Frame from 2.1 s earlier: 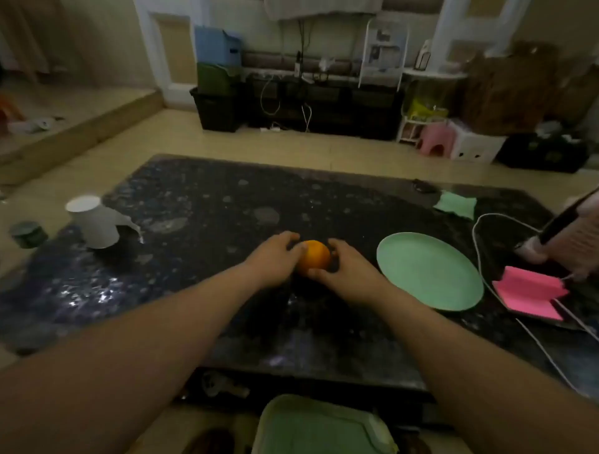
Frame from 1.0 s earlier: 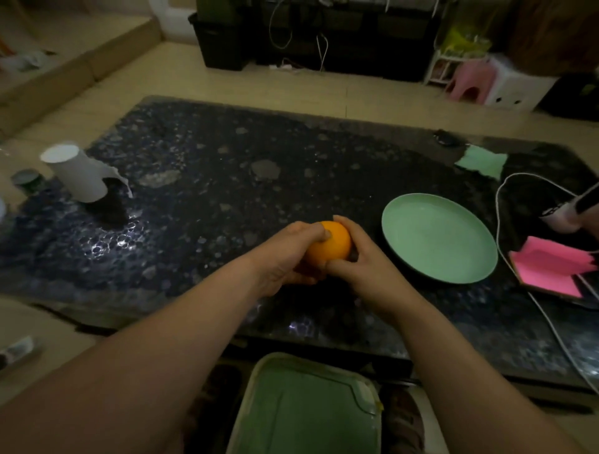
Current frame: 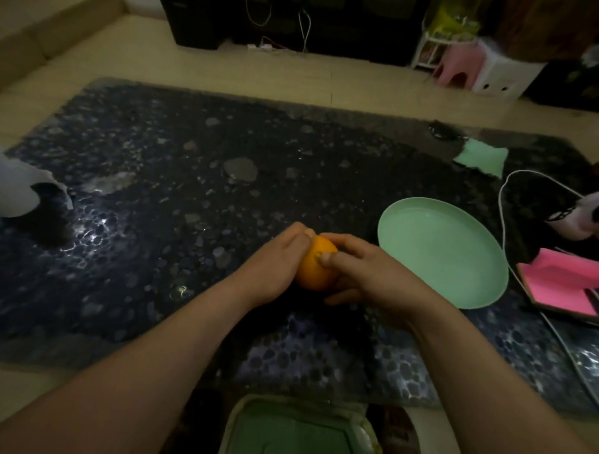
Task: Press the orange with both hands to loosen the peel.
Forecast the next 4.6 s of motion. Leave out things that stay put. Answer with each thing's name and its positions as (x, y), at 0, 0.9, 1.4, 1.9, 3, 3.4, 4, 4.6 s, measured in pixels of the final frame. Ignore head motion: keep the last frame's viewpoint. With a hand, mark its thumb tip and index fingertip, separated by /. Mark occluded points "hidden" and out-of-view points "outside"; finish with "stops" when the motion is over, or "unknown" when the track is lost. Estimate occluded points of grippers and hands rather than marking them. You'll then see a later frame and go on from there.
orange: (317, 262) (313, 264) (318, 266) (319, 254) (332, 271) (328, 268) (324, 262) (335, 254)
left hand: (313, 228)/(312, 251) (313, 256)/(323, 254) (324, 249)/(328, 252) (313, 244)/(325, 237) (327, 268)/(329, 271) (324, 265)/(325, 268) (317, 265)/(328, 267) (326, 250)/(335, 252)
right hand: (319, 253)/(316, 237) (318, 244)/(309, 224) (319, 248)/(312, 230) (327, 220)/(315, 226) (351, 227)/(329, 248) (343, 231)/(325, 247) (342, 215)/(326, 244) (360, 209)/(331, 229)

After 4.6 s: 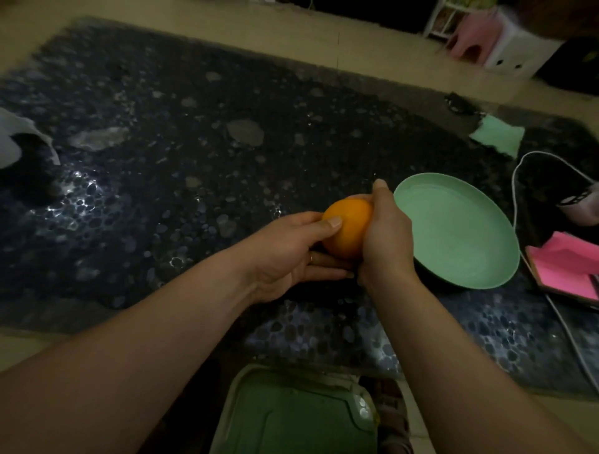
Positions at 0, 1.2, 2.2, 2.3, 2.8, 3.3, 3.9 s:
orange: (349, 227) (324, 233) (337, 228) (339, 227) (325, 232) (346, 227) (356, 231)
left hand: (341, 223)/(348, 225) (316, 237)/(327, 231) (321, 220)/(322, 236) (324, 220)/(324, 239) (315, 238)/(320, 263) (329, 224)/(326, 247) (325, 218)/(328, 241)
right hand: (379, 181)/(346, 201) (349, 187)/(327, 210) (374, 191)/(344, 205) (376, 187)/(346, 201) (349, 191)/(333, 215) (385, 182)/(354, 199) (385, 193)/(367, 207)

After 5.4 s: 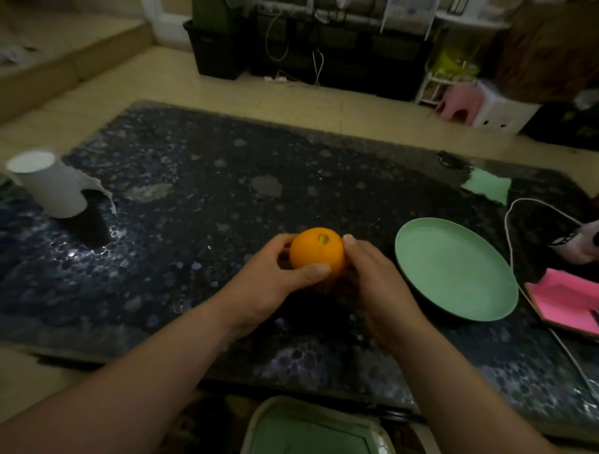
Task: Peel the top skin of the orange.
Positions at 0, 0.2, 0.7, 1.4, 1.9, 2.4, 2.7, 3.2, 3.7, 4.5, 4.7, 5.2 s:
orange: (317, 254) (301, 258) (300, 260) (300, 267) (299, 268) (297, 276) (293, 264) (296, 268) (285, 264) (273, 260) (275, 261) (279, 262)
left hand: (328, 267)/(314, 241) (312, 253)/(308, 238) (297, 236)/(306, 236) (312, 235)/(300, 249) (307, 235)/(298, 250) (305, 240)/(296, 254) (303, 224)/(296, 245) (312, 241)/(301, 247) (286, 232)/(294, 247) (272, 229)/(276, 241) (276, 230)/(279, 242) (282, 231)/(285, 240)
right hand: (343, 236)/(328, 249) (323, 246)/(318, 268) (313, 265)/(301, 247) (311, 279)/(309, 278) (312, 279)/(311, 284) (312, 284)/(310, 288) (315, 265)/(302, 265) (313, 279)/(308, 268) (318, 273)/(308, 249) (325, 271)/(333, 289) (320, 271)/(327, 290) (318, 256)/(331, 290)

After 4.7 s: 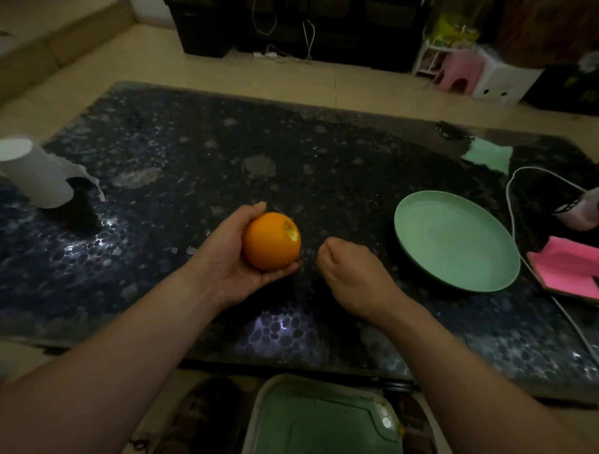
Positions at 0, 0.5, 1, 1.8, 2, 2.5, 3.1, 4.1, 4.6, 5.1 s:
orange: (271, 242) (275, 242) (285, 249) (285, 252) (289, 258) (285, 258) (281, 260) (270, 248) (275, 259) (292, 257)
left hand: (270, 209)/(275, 222) (277, 210)/(280, 220) (292, 214)/(294, 232) (292, 212)/(294, 233) (295, 217)/(297, 238) (292, 219)/(293, 239) (292, 219)/(291, 241) (269, 213)/(285, 237) (284, 223)/(283, 237) (295, 210)/(286, 234)
right hand: (318, 249)/(326, 269) (314, 234)/(329, 268) (308, 247)/(306, 249) (307, 248)/(310, 259) (311, 257)/(314, 263) (310, 258)/(311, 266) (304, 259)/(313, 269) (325, 236)/(314, 248) (301, 240)/(298, 273) (323, 246)/(313, 273)

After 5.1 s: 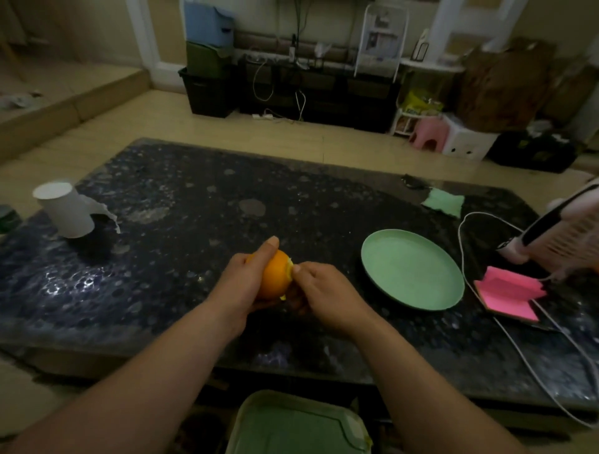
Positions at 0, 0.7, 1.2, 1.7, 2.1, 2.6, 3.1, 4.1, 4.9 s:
orange: (273, 275) (279, 270) (282, 272) (281, 276) (268, 277) (264, 269) (254, 257) (272, 252) (272, 265)
left hand: (276, 238)/(269, 259) (291, 242)/(277, 254) (298, 252)/(280, 257) (294, 249)/(280, 261) (279, 244)/(278, 265) (274, 238)/(278, 259) (248, 228)/(266, 248) (277, 225)/(277, 236) (283, 236)/(277, 249)
right hand: (297, 266)/(289, 288) (297, 270)/(295, 279) (295, 278)/(293, 280) (299, 275)/(300, 284) (292, 277)/(291, 285) (288, 267)/(296, 287) (299, 280)/(289, 284) (293, 248)/(290, 259) (291, 275)/(287, 275)

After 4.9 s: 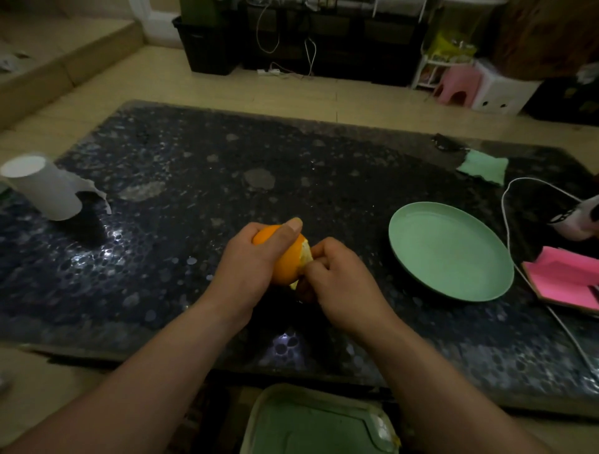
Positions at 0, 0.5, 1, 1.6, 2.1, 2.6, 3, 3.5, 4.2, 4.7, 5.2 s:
orange: (285, 255) (283, 252) (284, 249) (264, 238) (269, 255) (282, 263) (283, 266) (284, 261) (269, 254) (272, 254) (264, 252)
left hand: (297, 219)/(289, 233) (300, 221)/(288, 229) (306, 219)/(288, 225) (250, 199)/(280, 227) (266, 215)/(276, 235) (287, 219)/(292, 242) (294, 221)/(293, 244) (292, 217)/(297, 244) (266, 210)/(279, 234) (268, 216)/(290, 242) (255, 220)/(266, 233)
right hand: (307, 265)/(303, 266) (302, 260)/(299, 260) (304, 258)/(300, 278) (318, 261)/(303, 272) (304, 246)/(306, 267) (304, 256)/(316, 271) (300, 266)/(313, 283) (303, 273)/(301, 290) (306, 247)/(302, 269) (308, 248)/(312, 275) (315, 273)/(309, 272)

